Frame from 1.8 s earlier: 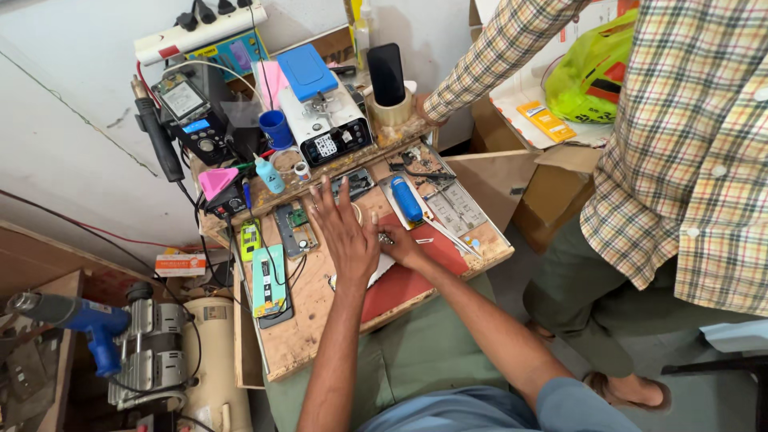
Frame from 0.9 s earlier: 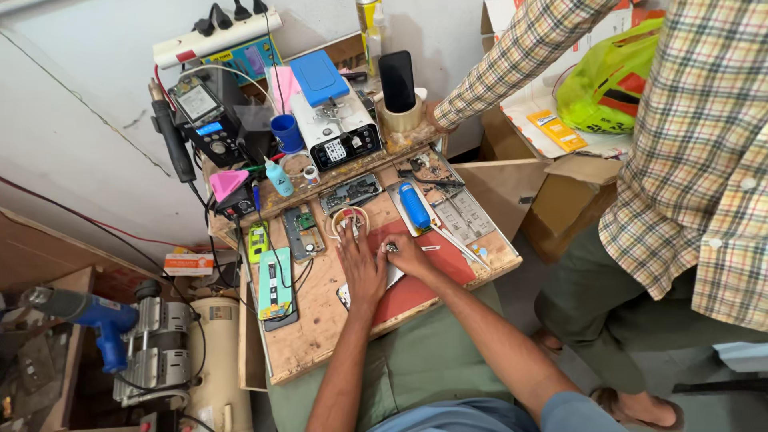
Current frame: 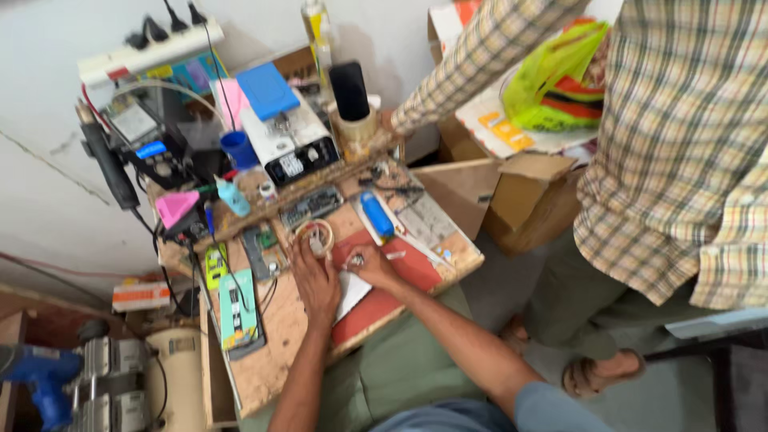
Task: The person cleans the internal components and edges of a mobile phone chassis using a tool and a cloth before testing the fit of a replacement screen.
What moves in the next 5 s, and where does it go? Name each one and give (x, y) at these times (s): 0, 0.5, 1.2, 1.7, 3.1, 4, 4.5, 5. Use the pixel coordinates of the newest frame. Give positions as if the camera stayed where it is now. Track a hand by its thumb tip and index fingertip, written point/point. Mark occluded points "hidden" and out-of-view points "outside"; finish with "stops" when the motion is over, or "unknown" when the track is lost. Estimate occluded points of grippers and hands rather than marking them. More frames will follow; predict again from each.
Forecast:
silver phone chassis with black rim: (349, 286) (332, 285) (327, 276) (327, 290) (323, 298) (352, 311) stops
left hand: (329, 256)/(302, 236) (340, 298)/(326, 278) (320, 278)/(297, 252) (343, 286)/(324, 261) (308, 281)/(318, 261) (301, 287)/(326, 270) (305, 285)/(329, 266) (314, 281)/(332, 267)
right hand: (345, 266)/(349, 263) (338, 269)/(338, 258) (360, 296)/(355, 264) (335, 302)/(338, 294) (339, 332)/(340, 306) (319, 286)/(327, 285) stops

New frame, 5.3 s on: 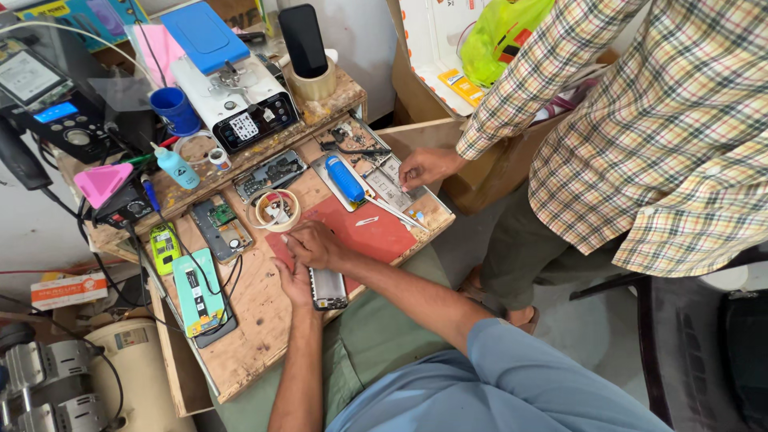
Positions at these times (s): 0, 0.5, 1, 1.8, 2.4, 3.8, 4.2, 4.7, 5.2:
silver phone chassis with black rim: (325, 280) (325, 280) (325, 280) (331, 275) (340, 270) (329, 267) (324, 263) (297, 271) (313, 275)
left hand: (271, 261)/(309, 237) (267, 263)/(291, 241) (263, 264)/(296, 243) (319, 260)/(313, 226) (324, 253)/(319, 247) (310, 228)/(307, 248) (303, 225)/(302, 243) (261, 249)/(275, 259) (268, 268)/(276, 265)
right hand: (286, 239)/(297, 249) (285, 268)/(277, 256) (280, 270)/(296, 266) (305, 210)/(308, 217) (304, 212)/(318, 229) (319, 240)/(325, 235) (316, 233)/(325, 223) (493, 199)/(457, 122) (396, 228)/(368, 214)

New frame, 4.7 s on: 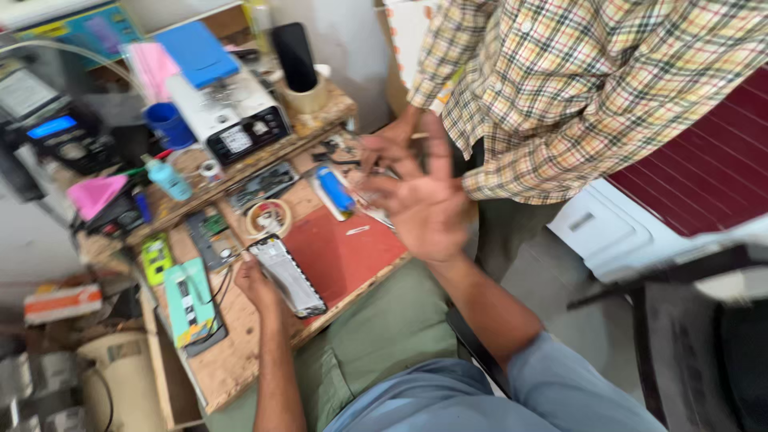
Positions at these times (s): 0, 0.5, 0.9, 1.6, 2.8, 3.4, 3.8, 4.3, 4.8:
silver phone chassis with black rim: (287, 276) (302, 278) (300, 271) (309, 265) (359, 212) (361, 209) (361, 207) (358, 209) (352, 212)
left hand: (252, 256)/(266, 265) (259, 274)/(267, 271) (260, 272)/(263, 268) (303, 265)/(277, 247) (244, 279)/(266, 253) (240, 279)/(266, 251) (226, 287)/(256, 252) (225, 287)/(254, 253) (230, 279)/(254, 249)
right hand: (460, 197)/(423, 125) (382, 231)/(355, 218) (359, 258)/(340, 234) (352, 288)/(333, 273) (385, 231)/(380, 225) (388, 226)/(382, 223) (392, 222)/(383, 222) (391, 223)/(383, 223) (382, 230)/(376, 224)

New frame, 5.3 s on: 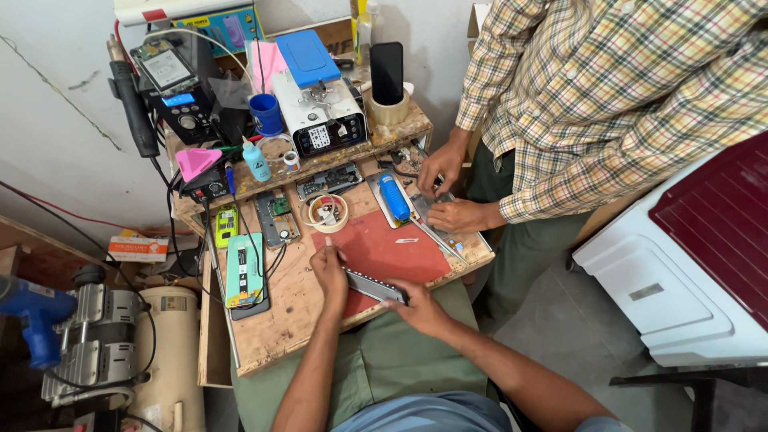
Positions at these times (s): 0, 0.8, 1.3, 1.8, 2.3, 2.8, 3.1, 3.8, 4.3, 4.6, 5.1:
silver phone chassis with black rim: (373, 287) (376, 286) (404, 245) (390, 258) (368, 244) (360, 244) (359, 243) (363, 244) (360, 244) stops
left hand: (329, 241)/(344, 258) (333, 247)/(347, 261) (378, 263)/(381, 260) (370, 255)/(387, 271) (352, 243)/(364, 251) (337, 242)/(353, 261) (338, 237)/(351, 257) (343, 236)/(357, 255) (335, 225)/(350, 239) stops
right hand: (384, 302)/(383, 285) (391, 298)/(395, 297) (401, 271)/(400, 260) (412, 260)/(411, 277) (388, 239)/(388, 254) (377, 242)/(381, 262) (376, 237)/(380, 256) (381, 233)/(385, 255) (374, 224)/(369, 239) (377, 224)/(377, 243) (373, 231)/(369, 244)

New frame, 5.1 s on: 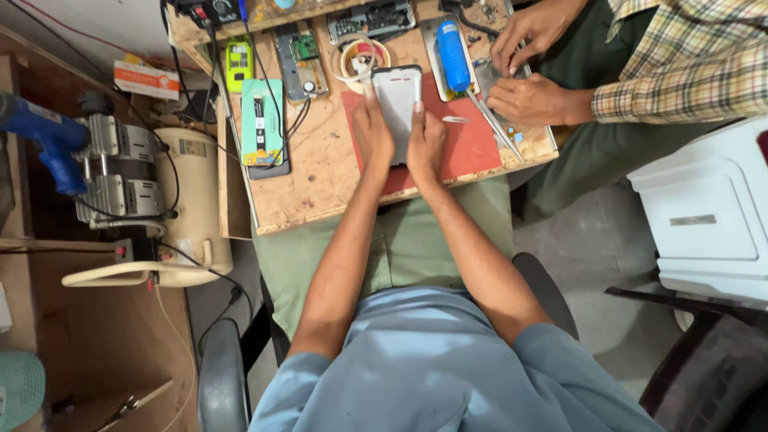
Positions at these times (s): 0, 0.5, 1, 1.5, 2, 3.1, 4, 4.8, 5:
silver phone chassis with black rim: (397, 112) (398, 114) (407, 116) (382, 116) (377, 122) (374, 122) (358, 123) (377, 132) (375, 131)
left hand: (370, 91)/(383, 115) (372, 104)/(382, 136) (385, 102)/(383, 128) (377, 107)/(343, 67) (380, 119)/(360, 81) (379, 128)/(361, 81) (355, 106)/(318, 72) (374, 122)/(372, 89) (375, 125)/(377, 93)
right hand: (420, 102)/(410, 119) (421, 106)/(411, 127) (421, 110)/(420, 116) (383, 129)/(391, 125) (379, 146)/(383, 141) (376, 140)/(376, 138) (374, 160)/(382, 137) (380, 147)/(377, 133) (378, 146)/(375, 131)

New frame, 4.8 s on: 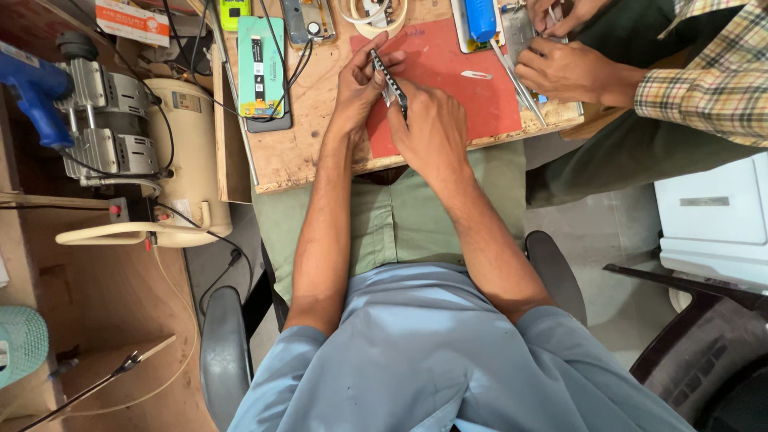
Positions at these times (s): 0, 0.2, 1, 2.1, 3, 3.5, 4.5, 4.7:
silver phone chassis with black rim: (389, 84) (387, 83) (382, 83) (384, 86) (385, 87) (402, 91) (416, 116) (416, 116)
left hand: (385, 73)/(383, 36) (387, 77)/(389, 41) (382, 75)/(382, 50) (382, 75)/(389, 44) (388, 83)/(385, 57) (387, 74)/(383, 54) (363, 70)/(395, 69) (353, 62)/(394, 60)
right hand: (394, 99)/(391, 83) (391, 98)/(388, 81) (390, 98)/(386, 78) (393, 103)/(392, 89) (396, 116)/(396, 88) (414, 104)/(418, 89) (364, 77)/(355, 51) (361, 75)/(352, 43)

